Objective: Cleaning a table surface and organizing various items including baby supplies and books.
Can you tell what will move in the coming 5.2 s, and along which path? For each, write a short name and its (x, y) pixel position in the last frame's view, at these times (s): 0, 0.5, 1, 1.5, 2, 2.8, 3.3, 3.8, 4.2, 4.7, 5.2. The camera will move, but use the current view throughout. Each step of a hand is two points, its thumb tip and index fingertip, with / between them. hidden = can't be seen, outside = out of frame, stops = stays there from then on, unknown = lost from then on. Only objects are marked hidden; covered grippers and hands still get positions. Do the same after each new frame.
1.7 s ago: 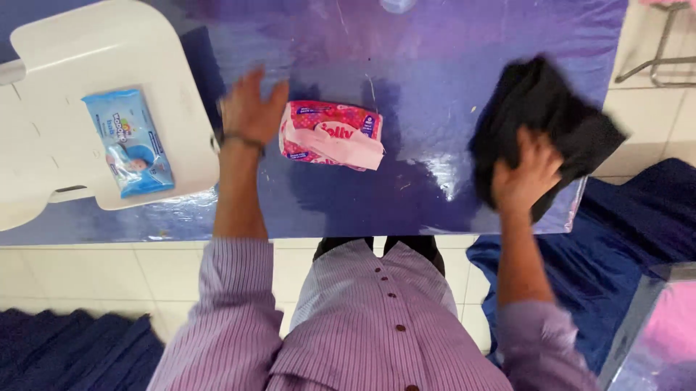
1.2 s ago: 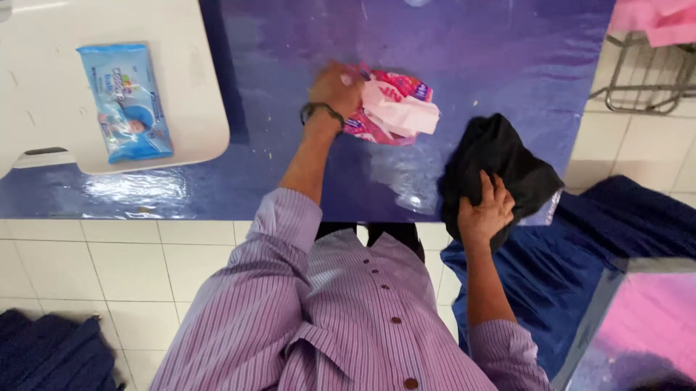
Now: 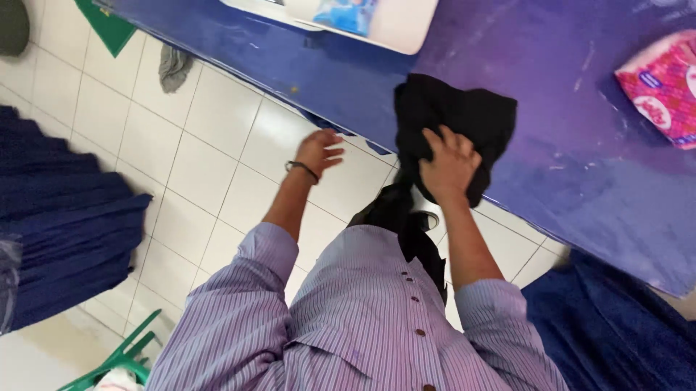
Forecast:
black cloth: (451, 130) (589, 195) (310, 82) (502, 141) (256, 115) (321, 63) (283, 56) (289, 58) stops
white baby scale tray: (337, 20) (337, 20) (337, 20) (337, 20) (337, 20) (337, 20) (337, 20) (337, 20) (337, 20) outside outside
left hand: (336, 137)/(337, 132) outside/(198, 4) outside (182, 47)/(201, 50) (230, 101)/(263, 108) (202, 35)/(209, 35) outside outside outside outside outside
right hand: (426, 163)/(430, 131) (532, 177)/(564, 163) (269, 87)/(263, 56) (447, 123)/(468, 104) (230, 93)/(229, 77) (272, 60)/(283, 33) (217, 2)/outside outside outside outside outside

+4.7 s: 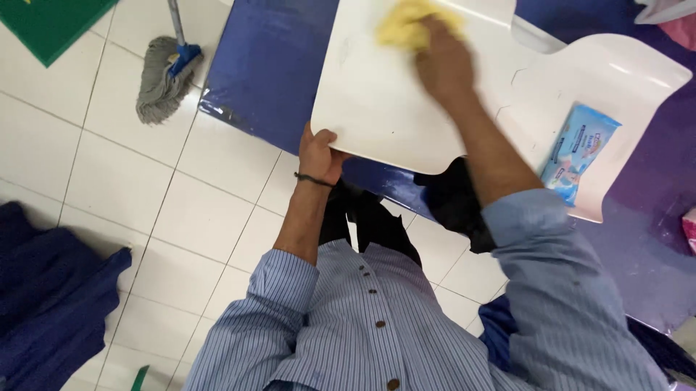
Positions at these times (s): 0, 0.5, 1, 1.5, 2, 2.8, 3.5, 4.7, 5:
yellow cloth: (415, 24) (429, 11) (367, 56) (429, 138) (539, 100) (603, 147) outside (600, 78) (571, 48)
white baby scale tray: (495, 103) (495, 99) (486, 98) (485, 102) (476, 99) (478, 101) (463, 97) (201, 103) (211, 113)
blue baby wipes pack: (579, 153) (579, 153) (579, 153) (579, 153) (579, 153) (579, 153) (569, 134) (272, 20) (288, 35)
left hand: (334, 135)/(333, 110) (332, 130)/(331, 106) (325, 130)/(324, 107) (331, 117)/(335, 98) (388, 135)/(391, 128) (402, 145)/(404, 141) (385, 157)/(383, 142) (185, 224)/(186, 200) (189, 226)/(188, 201)
right hand: (423, 58)/(425, 30) (425, 11)/outside (360, 89)/(366, 70) (444, 150)/(440, 127) (508, 131)/(530, 107) (603, 147)/(610, 138) outside unknown

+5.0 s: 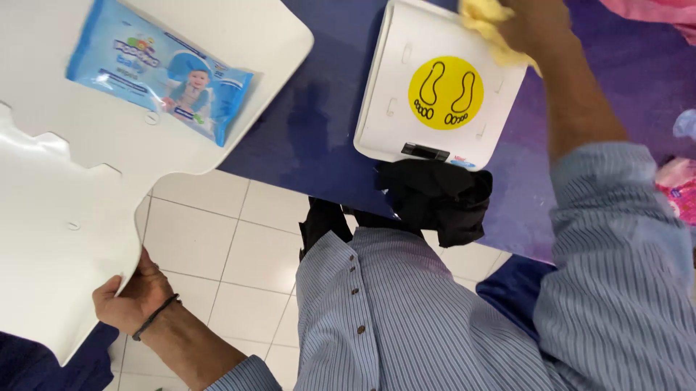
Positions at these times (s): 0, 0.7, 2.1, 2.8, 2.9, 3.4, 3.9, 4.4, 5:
yellow cloth: (489, 26) (387, 122) (491, 169) (551, 210) (562, 212) (550, 227) (546, 216) (553, 203) (552, 204)
white baby scale tray: (103, 163) (100, 144) (234, 93) (425, 124) (447, 132) (454, 140) (454, 127) (450, 130) (452, 132)
blue baby wipes pack: (160, 74) (174, 63) (415, 96) (531, 144) (514, 142) (504, 170) (503, 157) (509, 144) (509, 144)
left hand: (111, 277)/(112, 249) (112, 270)/(108, 234) (213, 197)/(208, 165) (330, 187)/(337, 170) (341, 188)/(348, 173) (355, 194)/(360, 187) (356, 179)/(359, 169) (360, 165)/(365, 161) (357, 166)/(363, 161)
right hand: (494, 22)/(502, 6) (408, 142)/(401, 113) (481, 197)/(480, 174) (582, 203)/(563, 183) (606, 206)/(575, 184) (546, 220)/(547, 206) (543, 208)/(546, 193) (548, 197)/(553, 184) (548, 195)/(552, 181)

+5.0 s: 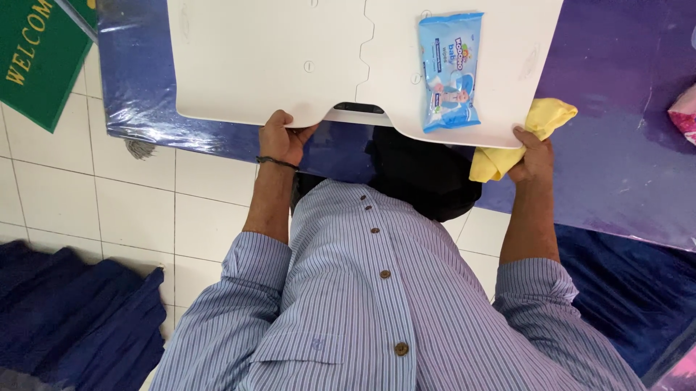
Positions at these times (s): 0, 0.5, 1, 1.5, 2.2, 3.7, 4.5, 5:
black cloth: (424, 174) (424, 174) (424, 174) (427, 180) (365, 171) (335, 106) (252, 44) (464, 90)
yellow cloth: (525, 139) (522, 139) (531, 147) (513, 170) (409, 165) (421, 76) (512, 134) (509, 128)
white baby scale tray: (364, 60) (362, 60) (361, 55) (361, 55) (360, 41) (385, 4) outside outside
white scale base with yellow footprint sticker: (358, 112) (358, 112) (358, 112) (358, 112) (354, 115) outside outside outside
left hand: (288, 115)/(298, 110) (282, 109)/(293, 106) (332, 143)/(338, 144) (394, 159)/(391, 152) (322, 114)/(324, 113) (311, 8)/(323, 14) (259, 78)/(236, 23) (468, 109)/(488, 60)
right hand: (516, 129)/(524, 114) (516, 131)/(523, 119) (545, 135)/(545, 129) (530, 162)/(529, 155) (433, 132)/(424, 127) (440, 53)/(443, 39) (502, 149)/(528, 128) (497, 146)/(523, 122)

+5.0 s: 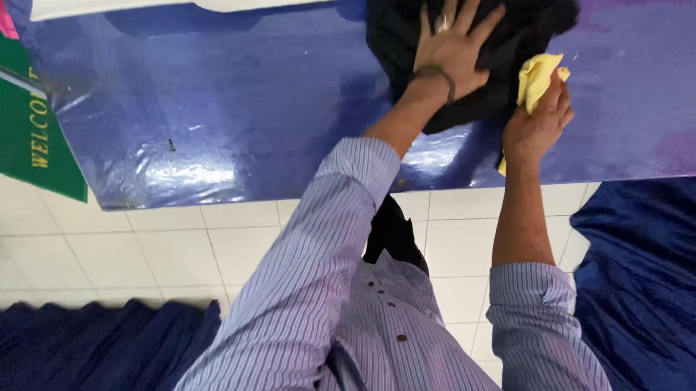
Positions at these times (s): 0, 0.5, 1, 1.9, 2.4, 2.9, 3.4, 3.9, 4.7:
black cloth: (468, 54) (278, 138) (221, 93) (384, 154) (148, 138) (312, 153) (346, 142) (604, 143) outside
yellow cloth: (538, 83) (546, 85) (534, 111) (508, 165) (454, 154) (475, 184) (428, 307) (485, 324) outside
left hand: (478, 77)/(490, 8) (297, 164)/(257, 123) (239, 106)/(191, 88) (386, 185)/(391, 143) (176, 153)/(127, 134) (317, 195)/(315, 151) (347, 174)/(351, 125) (619, 123)/(636, 95) outside
right hand: (527, 108)/(556, 70) (543, 110)/(568, 78) unknown

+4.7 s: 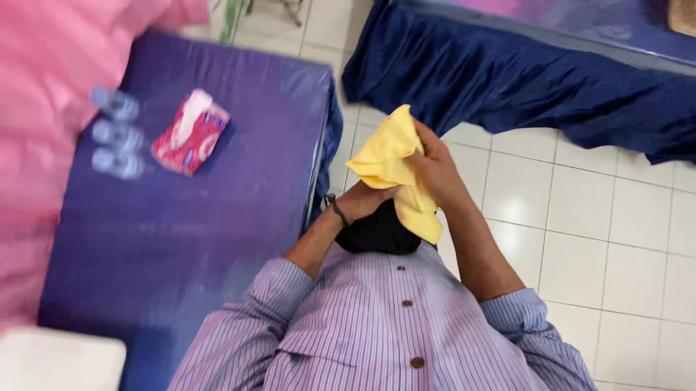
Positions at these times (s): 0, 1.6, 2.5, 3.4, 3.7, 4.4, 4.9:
black cloth: (378, 230) outside outside outside outside outside outside
yellow cloth: (397, 168) outside outside outside outside outside outside
left hand: (398, 187)/(402, 167) outside outside outside outside outside outside
right hand: (406, 147)/(405, 119) outside outside unknown

